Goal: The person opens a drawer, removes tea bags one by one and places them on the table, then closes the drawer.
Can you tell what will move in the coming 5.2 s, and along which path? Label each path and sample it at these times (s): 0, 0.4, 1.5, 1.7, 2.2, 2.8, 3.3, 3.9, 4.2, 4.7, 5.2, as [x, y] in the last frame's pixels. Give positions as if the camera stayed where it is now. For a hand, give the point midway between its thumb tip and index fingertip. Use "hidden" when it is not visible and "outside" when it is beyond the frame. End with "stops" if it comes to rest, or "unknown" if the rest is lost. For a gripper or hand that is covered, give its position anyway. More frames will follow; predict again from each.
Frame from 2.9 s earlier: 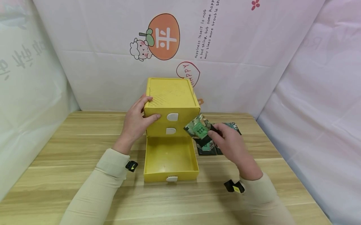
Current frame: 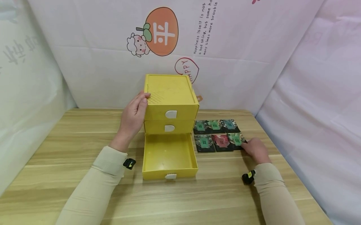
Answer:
yellow plastic drawer with white handle: [169, 157] [169, 157] [169, 157] [169, 157] [169, 157] [169, 157] [170, 158] [170, 157] [171, 155] [170, 152] [170, 146]
right hand: [250, 148] [250, 150] [226, 120] [214, 123] [189, 138] [165, 167] [165, 176] [169, 177] [171, 175] [173, 171] [174, 163]

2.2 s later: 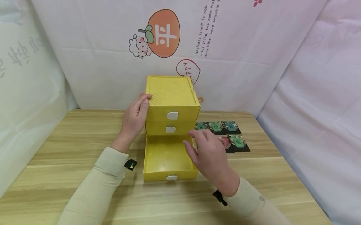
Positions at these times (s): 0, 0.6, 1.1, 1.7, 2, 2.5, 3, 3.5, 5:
yellow plastic drawer with white handle: [170, 159] [170, 159] [171, 159] [171, 158] [172, 156] [171, 153] [171, 147] [170, 143] [169, 138]
right hand: [190, 139] [166, 168] [166, 177] [169, 178] [172, 176] [174, 172] [174, 164] [172, 157] [171, 145]

